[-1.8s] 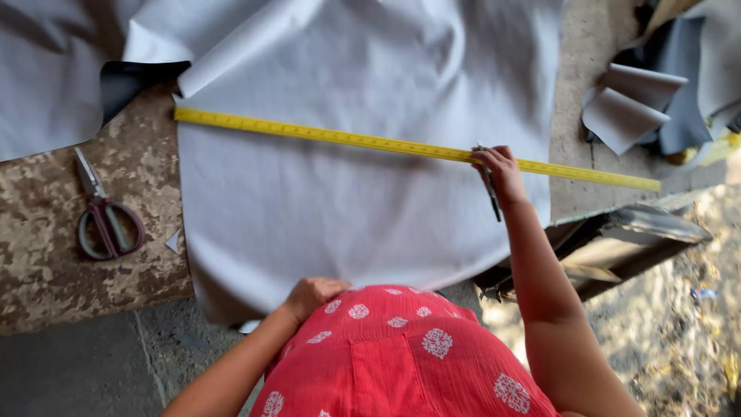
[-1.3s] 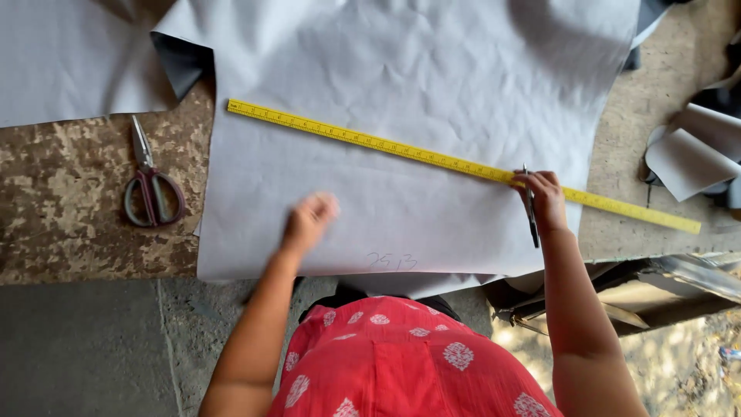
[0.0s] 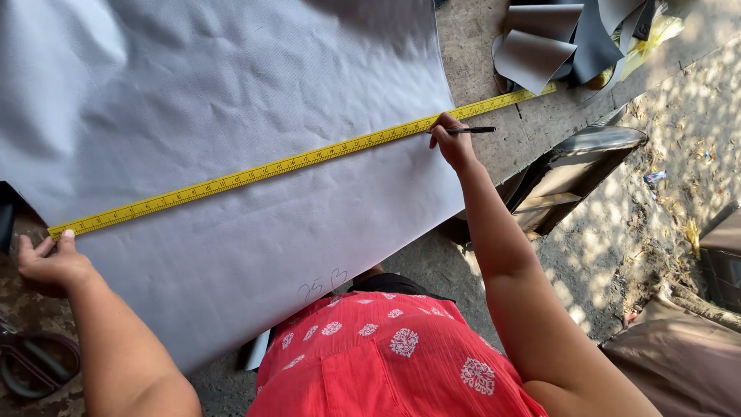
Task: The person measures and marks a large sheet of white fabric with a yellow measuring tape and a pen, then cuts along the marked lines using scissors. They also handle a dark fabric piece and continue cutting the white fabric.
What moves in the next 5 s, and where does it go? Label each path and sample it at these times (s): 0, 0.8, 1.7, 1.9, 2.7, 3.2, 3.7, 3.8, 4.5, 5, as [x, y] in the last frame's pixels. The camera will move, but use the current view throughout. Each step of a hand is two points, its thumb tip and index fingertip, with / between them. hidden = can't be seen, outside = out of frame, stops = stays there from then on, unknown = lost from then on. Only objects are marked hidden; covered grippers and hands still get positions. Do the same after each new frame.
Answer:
large white fabric sheet: [220, 133] [220, 133] [239, 84] [236, 111] [236, 111] [236, 111] [259, 156] [260, 168] [286, 170] [276, 157]
yellow measuring ruler: [307, 159] [309, 156] [284, 100] [292, 99] [374, 143] [387, 170] [402, 188] [407, 200] [410, 201] [413, 197]
black pen: [463, 131] [445, 129] outside outside [444, 277] [452, 253] [459, 234] [470, 242] [489, 280] [493, 288]
left hand: [31, 237]/[53, 235] [51, 229]/[54, 240] [236, 129]/[200, 109] [238, 126]/[202, 105] [372, 170]/[368, 135] [392, 174]/[379, 129] [397, 169]/[380, 125] [398, 168]/[380, 124] [414, 198]/[393, 156] [407, 174]/[385, 137]
right hand: [435, 133]/[433, 136] [422, 135]/[423, 140] outside outside [419, 267]/[435, 265] [462, 225]/[447, 233] [455, 219]/[416, 210] [450, 231]/[424, 224] [451, 285]/[448, 255] [454, 292]/[449, 261]

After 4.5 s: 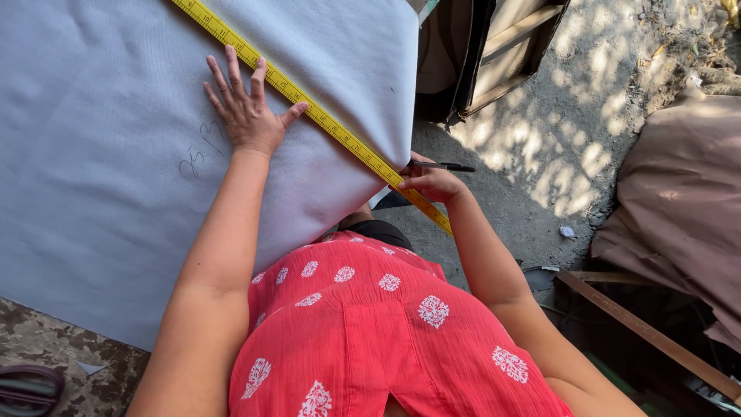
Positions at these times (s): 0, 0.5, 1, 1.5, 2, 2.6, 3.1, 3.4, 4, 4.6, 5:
large white fabric sheet: [168, 127] [154, 115] [143, 105] [78, 87] stops
yellow measuring ruler: [310, 109] [308, 103] [287, 83] [239, 51] [228, 33] [272, 32] [325, 34] [304, 24] [292, 4] outside outside
black pen: [440, 166] [447, 173] [447, 166] outside outside [424, 178] [408, 109] [429, 133] [436, 119] outside outside
left hand: [312, 103]/[261, 58] [278, 76]/[229, 36] [276, 68]/[231, 34] [278, 80]/[231, 43] [280, 81]/[234, 43] [302, 61]/[258, 6] outside outside outside outside outside
right hand: [399, 187]/[387, 154] [405, 193]/[390, 160] [405, 184]/[396, 173] outside outside [398, 162]/[417, 170] [388, 90]/[409, 100] [401, 112]/[420, 122] [404, 99]/[424, 106] outside outside

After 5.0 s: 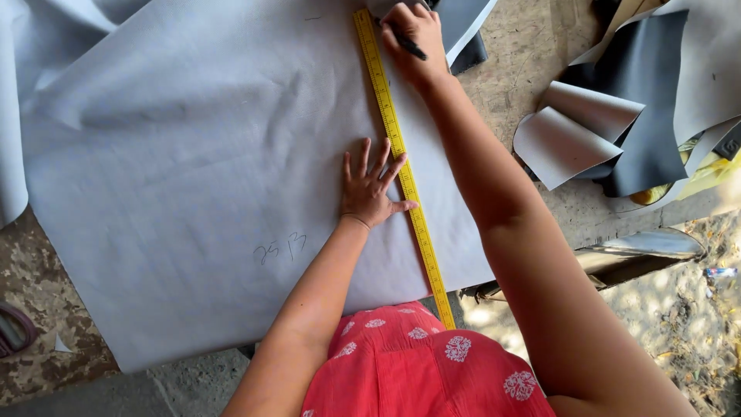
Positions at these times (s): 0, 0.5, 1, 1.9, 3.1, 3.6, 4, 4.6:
large white fabric sheet: [226, 151] [226, 151] [226, 151] [273, 228] [217, 208] stops
yellow measuring ruler: [405, 174] [417, 212] [398, 247] [592, 356] [242, 325] [230, 310] [240, 293] [200, 296]
black pen: [404, 42] [450, 226] [450, 379] outside [415, 289] [471, 266] [394, 253] [41, 321]
left hand: [417, 208]/[405, 155] [416, 214]/[395, 155] [386, 231]/[360, 181] [262, 392]/[255, 370] [149, 282]/[92, 294] [142, 274]/[80, 287] [152, 276]/[81, 291] [154, 272]/[89, 287]
right hand: [386, 30]/[386, 29] [424, 200]/[432, 204] [425, 343]/[431, 337] [486, 390]/[504, 397] [408, 264]/[414, 246] [463, 241]/[467, 232] [389, 214]/[389, 201] [95, 293]/[107, 291]

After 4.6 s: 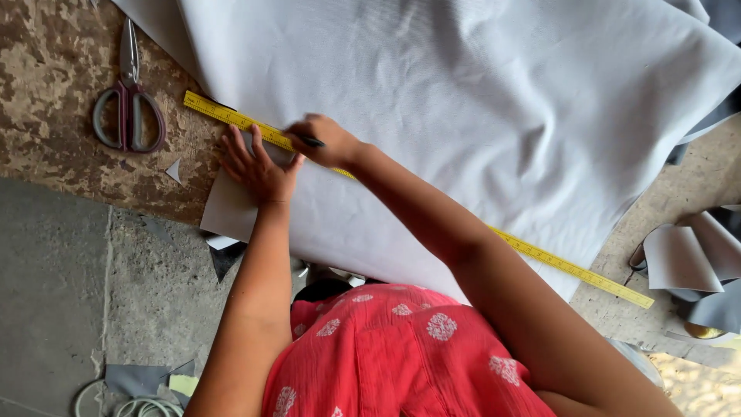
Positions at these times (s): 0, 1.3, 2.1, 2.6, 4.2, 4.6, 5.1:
large white fabric sheet: [440, 116] [440, 116] [440, 116] [440, 116] [403, 92] [369, 119] [364, 139]
yellow measuring ruler: [419, 200] [400, 226] outside [613, 288] stops
black pen: [304, 139] [484, 293] [660, 289] [636, 239] stops
maroon-handled scissors: [128, 95] [132, 105] [405, 185] [601, 270] outside [577, 274] [508, 357]
left hand: [306, 150]/[253, 127] [169, 118]/[112, 116] [398, 214]/[391, 189] [559, 296]/[577, 254] [341, 27]/outside [404, 303]/[402, 299] [405, 289]/[406, 289]
right hand: [290, 139]/[290, 143] [477, 301]/[480, 298] [676, 287]/[685, 286] [554, 290]/[600, 248] [711, 131]/[732, 135] [563, 268]/[566, 256] [490, 356]/[492, 337]

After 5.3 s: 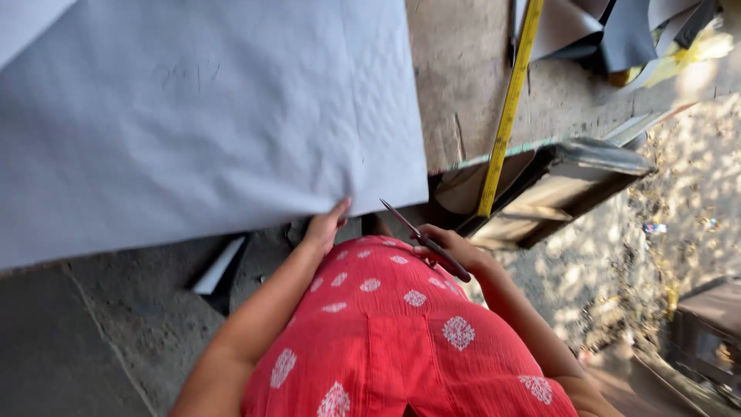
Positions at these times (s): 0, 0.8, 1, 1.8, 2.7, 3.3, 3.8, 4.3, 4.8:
large white fabric sheet: [214, 104] [220, 132] [218, 133] [218, 142] [212, 147] [210, 154] [203, 144] [207, 116] [221, 120]
maroon-handled scissors: [426, 241] [385, 268] [385, 270] [384, 256] [382, 223] [378, 207] [373, 196] [388, 207] [397, 218]
left hand: [352, 202]/[348, 202] [370, 236]/[362, 236] [371, 239]/[362, 235] [372, 260]/[365, 253] [366, 288]/[357, 277] [350, 308]/[344, 301] [309, 304]/[305, 313] [365, 188]/[369, 154] [384, 207]/[380, 206]
right hand: [415, 253]/[414, 239] [375, 267]/[372, 265] [376, 268]/[373, 274] [372, 252]/[370, 258] [367, 214]/[374, 228] [362, 195]/[370, 207] [361, 180]/[363, 195] [381, 193]/[374, 212] [382, 206]/[383, 218]

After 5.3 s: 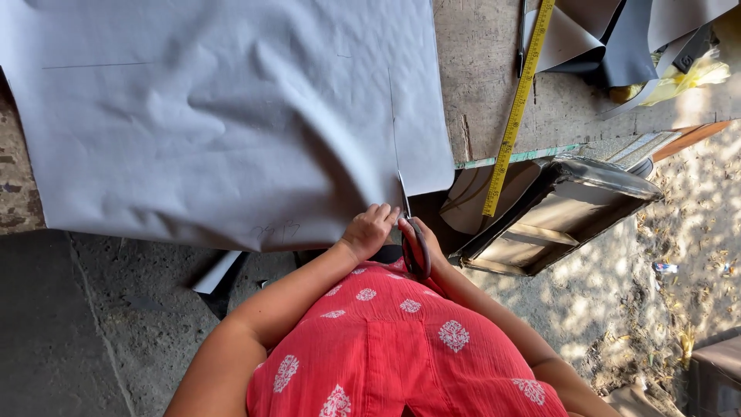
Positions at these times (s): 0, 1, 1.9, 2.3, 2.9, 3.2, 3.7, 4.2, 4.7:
large white fabric sheet: [237, 116] [236, 108] [236, 112] [236, 114] [230, 86] [233, 86] [235, 91] [239, 89] [248, 92]
maroon-handled scissors: [410, 226] [411, 182] [405, 146] [405, 132] [433, 124] [436, 108] [420, 109] [394, 132] [373, 141]
left hand: [393, 217]/[398, 209] [393, 240]/[397, 233] [385, 253]/[390, 247] [372, 252]/[376, 247] [399, 135]/[386, 133] [392, 134]/[383, 133] [393, 144]/[390, 145] [398, 161]/[393, 161] [403, 175]/[399, 167]
right hand: [402, 218]/[402, 227] [395, 171]/[400, 193] [389, 127]/[394, 152] [392, 115]/[396, 139] [422, 129]/[431, 139] [424, 117]/[427, 120] [410, 125]/[415, 123] [386, 145]/[391, 138] [361, 157]/[372, 149]

